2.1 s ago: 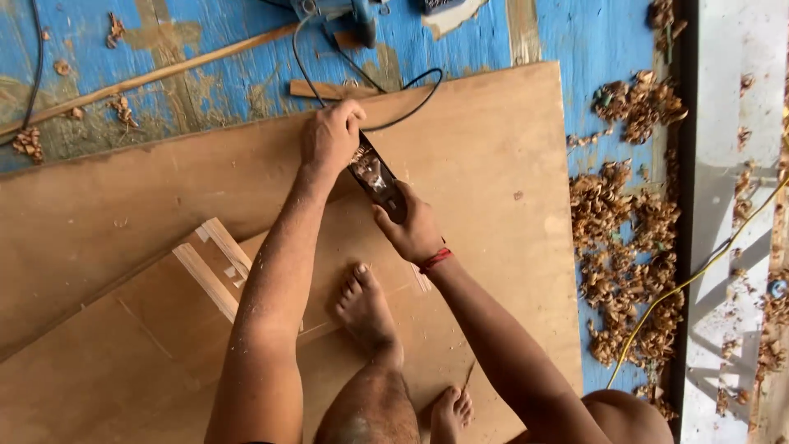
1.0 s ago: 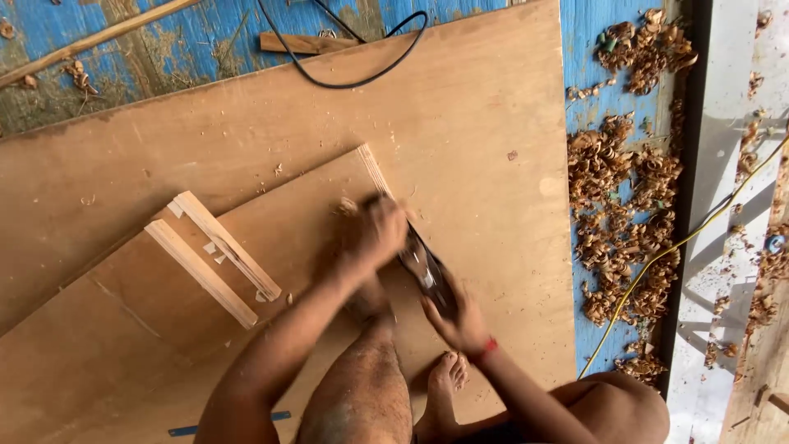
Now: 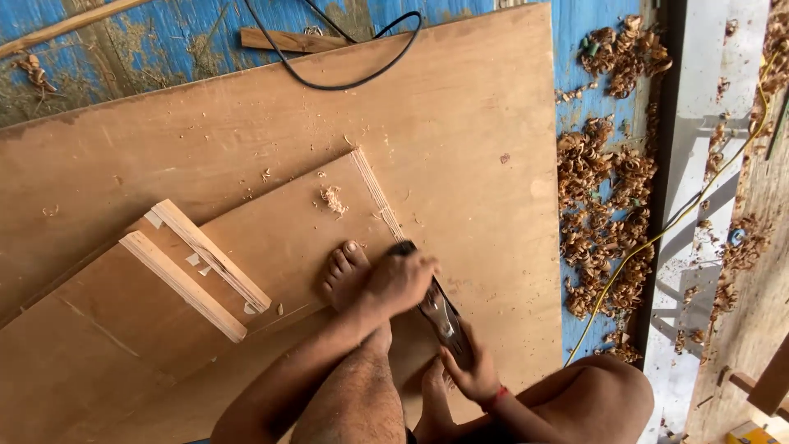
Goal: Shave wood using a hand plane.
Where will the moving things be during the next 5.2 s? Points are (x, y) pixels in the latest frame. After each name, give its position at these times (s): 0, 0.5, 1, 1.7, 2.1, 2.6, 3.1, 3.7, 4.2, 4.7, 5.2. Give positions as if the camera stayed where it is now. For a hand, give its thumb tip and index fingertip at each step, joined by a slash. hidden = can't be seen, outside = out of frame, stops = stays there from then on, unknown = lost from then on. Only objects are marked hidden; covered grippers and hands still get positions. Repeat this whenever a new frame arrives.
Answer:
black metal hand plane: (440, 314) (336, 141) (445, 314) (426, 296) (380, 216) (433, 302) (395, 225) (440, 274) (334, 148) (451, 304) (348, 171)
left hand: (428, 261)/(429, 260) (313, 68)/(322, 74) (430, 265)/(432, 262) (417, 246)/(418, 251) (355, 155)/(362, 153) (417, 253)/(422, 252) (372, 163)/(382, 161) (423, 232)/(430, 228) (300, 77)/(307, 78) (430, 267)/(427, 266) (311, 111)/(316, 112)
right hand: (441, 345)/(452, 313) (342, 184)/(363, 150) (446, 348)/(455, 314) (431, 337)/(445, 302) (384, 254)/(400, 221) (440, 338)/(450, 300) (401, 263)/(416, 227) (445, 314)/(454, 279) (346, 198)/(358, 159) (464, 340)/(469, 301) (362, 215)/(369, 175)

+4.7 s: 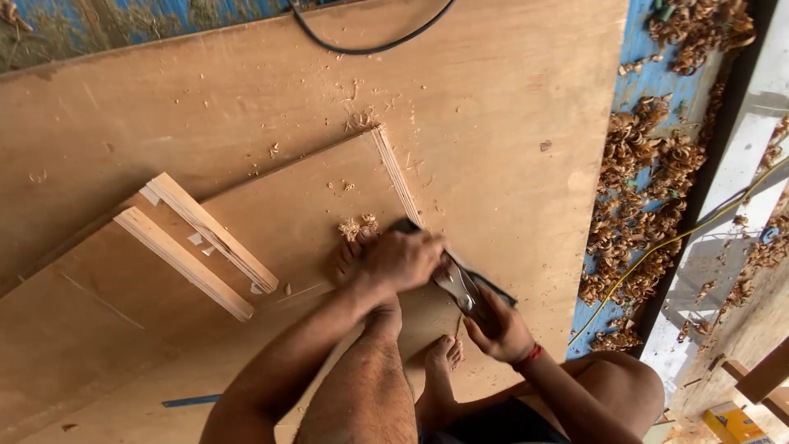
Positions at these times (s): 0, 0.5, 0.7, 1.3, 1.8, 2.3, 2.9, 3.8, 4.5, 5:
black metal hand plane: (456, 282) (358, 137) (428, 249) (406, 155) (467, 297) (403, 156) (447, 269) (451, 249) (357, 91) (374, 75)
left hand: (437, 243)/(434, 242) (321, 67)/(327, 68) (404, 204)/(399, 204) (377, 92)/(382, 94) (448, 255)/(452, 252) (370, 95)/(378, 98) (431, 229)/(432, 232) (419, 202)/(424, 211) (315, 35)/(326, 39) outside
right hand: (466, 318)/(474, 280) (370, 186)/(381, 143) (440, 288)/(447, 247) (420, 199)/(430, 164) (475, 327)/(484, 289) (415, 204)/(428, 166) (461, 309)/(472, 273) (466, 289)/(474, 250) (380, 141)/(386, 103) (386, 133)/(402, 85)

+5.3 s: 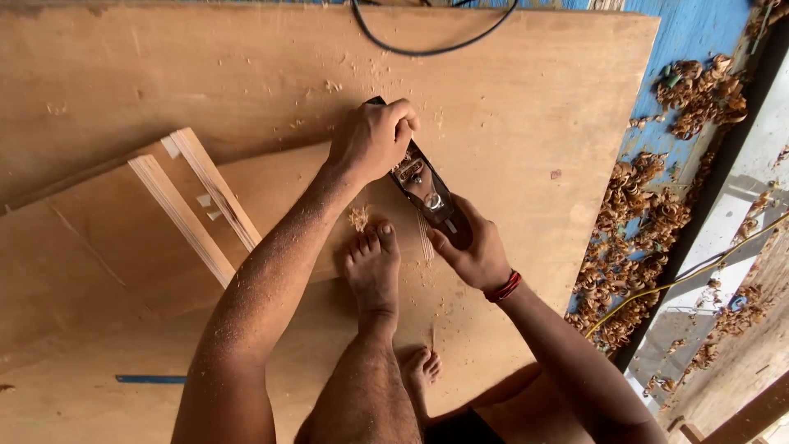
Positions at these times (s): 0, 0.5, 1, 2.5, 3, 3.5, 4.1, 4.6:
black metal hand plane: (422, 185) (417, 198) (415, 197) (436, 292) (443, 288) (423, 205) (405, 169) (411, 183)
left hand: (406, 117)/(411, 124) (398, 139)/(406, 148) (402, 138)/(411, 143) (341, 163)/(326, 128) (332, 152)/(313, 120) (327, 148)/(315, 117) (318, 143)/(311, 116) (315, 136)/(308, 114)
right hand: (431, 231)/(446, 194) (429, 248)/(442, 213) (425, 246)/(438, 217) (450, 353)/(467, 327) (460, 348)/(474, 320) (437, 272)/(457, 243) (422, 245)/(441, 215) (429, 248)/(447, 226)

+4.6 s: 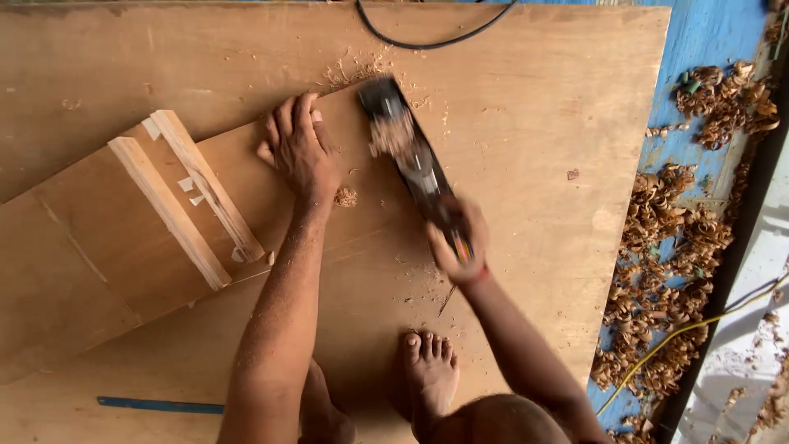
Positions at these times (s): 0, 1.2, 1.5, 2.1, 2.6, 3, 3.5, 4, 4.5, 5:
black metal hand plane: (414, 162) (437, 229) (426, 194) (451, 255) (440, 213) (394, 75) (419, 163) (414, 148) (399, 140) (422, 193)
left hand: (316, 112)/(310, 91) (321, 120)/(313, 94) (322, 129)/(315, 93) (321, 122)/(313, 84) (311, 109)/(301, 71) (313, 103)/(306, 76) (323, 101)/(308, 73) (324, 108)/(311, 84) (336, 143)/(324, 117) (357, 164)/(345, 133)
right hand: (434, 231)/(453, 206) (456, 300)/(470, 273) (437, 259)/(457, 240) (462, 321)/(482, 292) (456, 290)/(477, 260) (408, 145)/(424, 117) (440, 239)/(462, 206) (432, 210)/(450, 184) (406, 197)/(428, 165) (440, 260)/(457, 203)

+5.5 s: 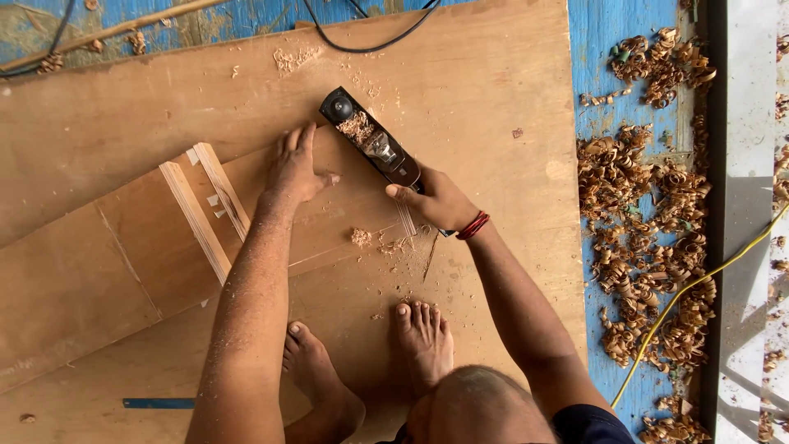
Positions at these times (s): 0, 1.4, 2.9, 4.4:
black metal hand plane: (376, 146) (385, 130) (353, 87) (446, 235)
left hand: (338, 181)/(309, 120) (368, 78)/(364, 79) (332, 44)/(330, 48) (424, 197)/(423, 196)
right hand: (391, 190)/(398, 153) (396, 165)/(399, 153) (362, 123)/(368, 113) (462, 286)/(466, 247)

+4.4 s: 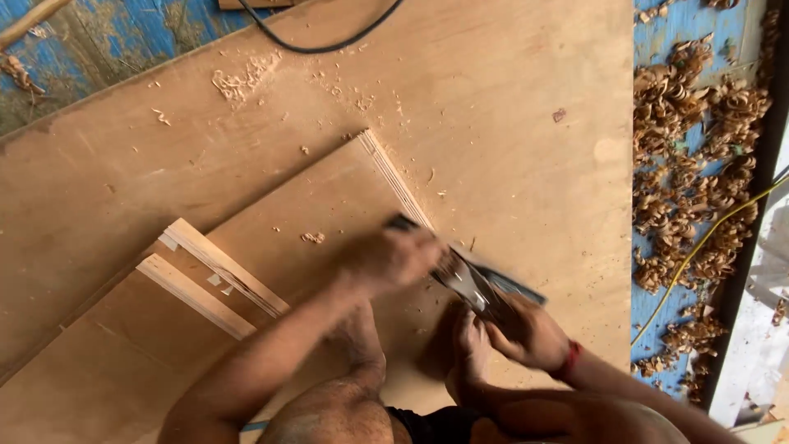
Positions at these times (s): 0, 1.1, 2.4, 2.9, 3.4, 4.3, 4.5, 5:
black metal hand plane: (465, 280) (430, 231) (322, 115) (370, 195) (429, 245) (364, 164) (326, 122) (387, 201)
left hand: (436, 247)/(433, 241) (400, 186)/(396, 187) (276, 63)/(265, 60) (331, 132)/(323, 131) (401, 199)/(398, 191) (328, 103)/(324, 99) (285, 36)/(284, 38) (359, 141)/(363, 126)
right hand: (489, 328)/(486, 283) (449, 287)/(462, 245) (335, 148)/(349, 121) (378, 233)/(387, 211) (442, 282)/(446, 261) (379, 216)/(384, 199) (335, 163)/(350, 147) (400, 241)/(405, 225)

